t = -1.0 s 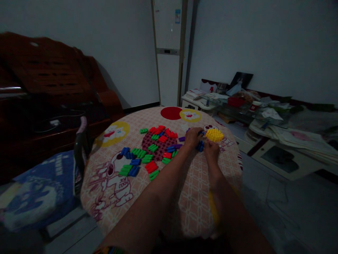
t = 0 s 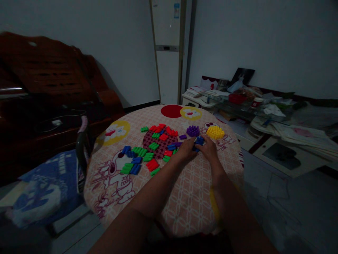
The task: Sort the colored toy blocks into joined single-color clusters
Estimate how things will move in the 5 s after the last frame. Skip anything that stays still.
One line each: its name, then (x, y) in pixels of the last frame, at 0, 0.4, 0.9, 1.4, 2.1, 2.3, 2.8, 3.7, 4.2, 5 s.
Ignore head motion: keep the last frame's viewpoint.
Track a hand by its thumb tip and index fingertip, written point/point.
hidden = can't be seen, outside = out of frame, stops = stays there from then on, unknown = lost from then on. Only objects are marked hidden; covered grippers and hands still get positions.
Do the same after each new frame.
blue toy block: (127, 150) (127, 150) (127, 150) (127, 150) (126, 150) (146, 151) (157, 137) (193, 144) (195, 144) hidden
left hand: (196, 155)/(198, 140) (198, 147)/(198, 139) (199, 148)/(197, 138) (192, 143)/(191, 132) (131, 152)/(130, 147) (149, 159)/(149, 146) (157, 141)/(160, 137) (193, 145)/(193, 144) (195, 150)/(195, 147) (184, 143)/(184, 137)
right hand: (197, 144)/(199, 137) (199, 143)/(200, 137) (204, 139)/(202, 139) (205, 140)/(205, 141) stops

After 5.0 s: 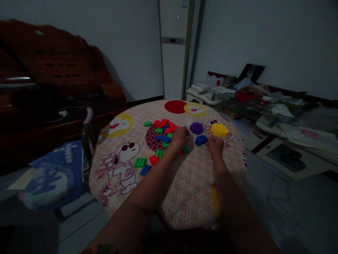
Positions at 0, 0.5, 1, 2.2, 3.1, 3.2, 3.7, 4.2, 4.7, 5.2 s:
blue toy block: (145, 170) (145, 170) (145, 170) (145, 170) (145, 170) (145, 170) (151, 149) (193, 137) (195, 140) hidden
blue toy block: (166, 140) (169, 136) (207, 141) (204, 140) hidden hidden hidden hidden hidden hidden
left hand: (187, 139)/(187, 133) (169, 140)/(169, 135) (204, 144)/(210, 141) (203, 146)/(203, 142) (169, 149)/(169, 149) (156, 158)/(156, 157) (152, 152)/(156, 150) (193, 135)/(192, 134) (189, 135)/(189, 135) (181, 142)/(183, 140)

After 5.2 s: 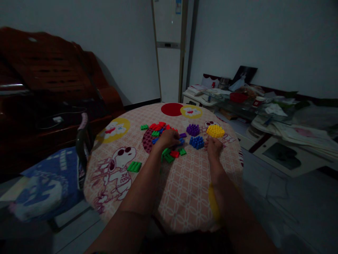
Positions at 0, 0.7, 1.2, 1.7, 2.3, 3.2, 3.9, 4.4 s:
blue toy block: (177, 143) (192, 143) hidden hidden hidden hidden hidden hidden
blue toy block: (162, 130) (162, 130) hidden hidden (189, 142) hidden hidden hidden
blue toy block: (155, 141) (155, 141) (155, 141) (155, 141) (155, 141) (156, 138) (192, 137) (203, 142)
left hand: (178, 144)/(179, 142) (190, 148)/(191, 145) (164, 130)/(165, 130) unknown

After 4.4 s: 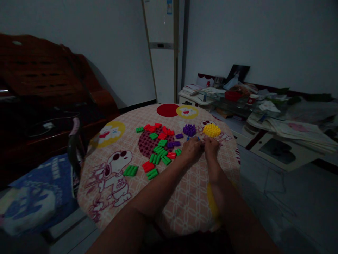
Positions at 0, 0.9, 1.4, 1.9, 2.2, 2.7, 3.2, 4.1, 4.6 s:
red toy block: (157, 126) (157, 126) (158, 126) (158, 126) (161, 131) (167, 133) (190, 140) (222, 137) (223, 139)
red toy block: hidden hidden hidden hidden hidden hidden (150, 141) (149, 138) (162, 129)
left hand: (203, 147)/(202, 146) (197, 143)/(199, 140) (166, 129)/(165, 124) (161, 126)/(156, 123) (161, 134)/(163, 130) (167, 139)/(170, 129) (187, 145)/(192, 136) (153, 140)/(150, 139) (163, 129)/(163, 128)
right hand: (206, 137)/(202, 140) (206, 137)/(202, 140) (205, 137)/(202, 140) (205, 137)/(202, 140) (205, 137)/(202, 140) (207, 136)/(203, 140) (189, 143)/(188, 140) (220, 138)/(220, 134) (221, 139)/(224, 134)

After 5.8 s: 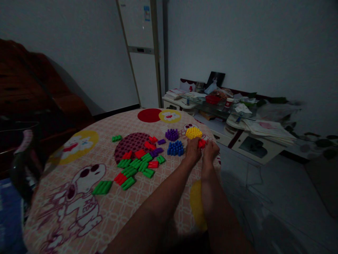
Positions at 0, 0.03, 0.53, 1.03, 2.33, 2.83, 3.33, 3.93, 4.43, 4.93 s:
bunch of red toy blocks: hidden hidden hidden hidden (131, 155) (137, 151) (150, 146) (151, 143) (163, 148) (154, 145)
left hand: (198, 147)/(201, 142) (198, 147)/(201, 142) (198, 148)/(199, 147) (198, 142)/(200, 141) (125, 156)/(124, 155) (132, 151)/(134, 149) (146, 149)/(151, 144) (152, 142)/(152, 142) (164, 144)/(165, 143) (157, 142)/(157, 141)

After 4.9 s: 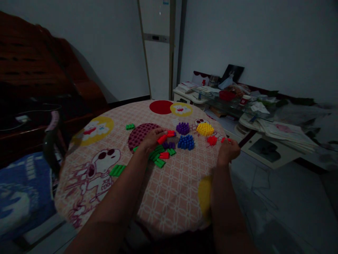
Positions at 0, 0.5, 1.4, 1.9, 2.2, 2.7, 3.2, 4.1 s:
bunch of red toy blocks: (166, 136) (172, 141) (176, 145) (175, 144) (176, 144) (177, 144) (181, 144) (205, 136)
left hand: (170, 133)/(169, 133) (176, 137)/(176, 137) (183, 139)/(182, 137) (181, 138)/(181, 136) (182, 138)/(181, 136) (182, 137)/(181, 135) (183, 136)/(182, 135) (185, 135)/(185, 133)
right hand: (226, 140)/(226, 139) (222, 140)/(218, 141) (196, 135)/(194, 137) (222, 142)/(219, 141) (218, 144)/(216, 142) (191, 140)/(190, 140) (182, 144)/(182, 141) (208, 139)/(211, 139)

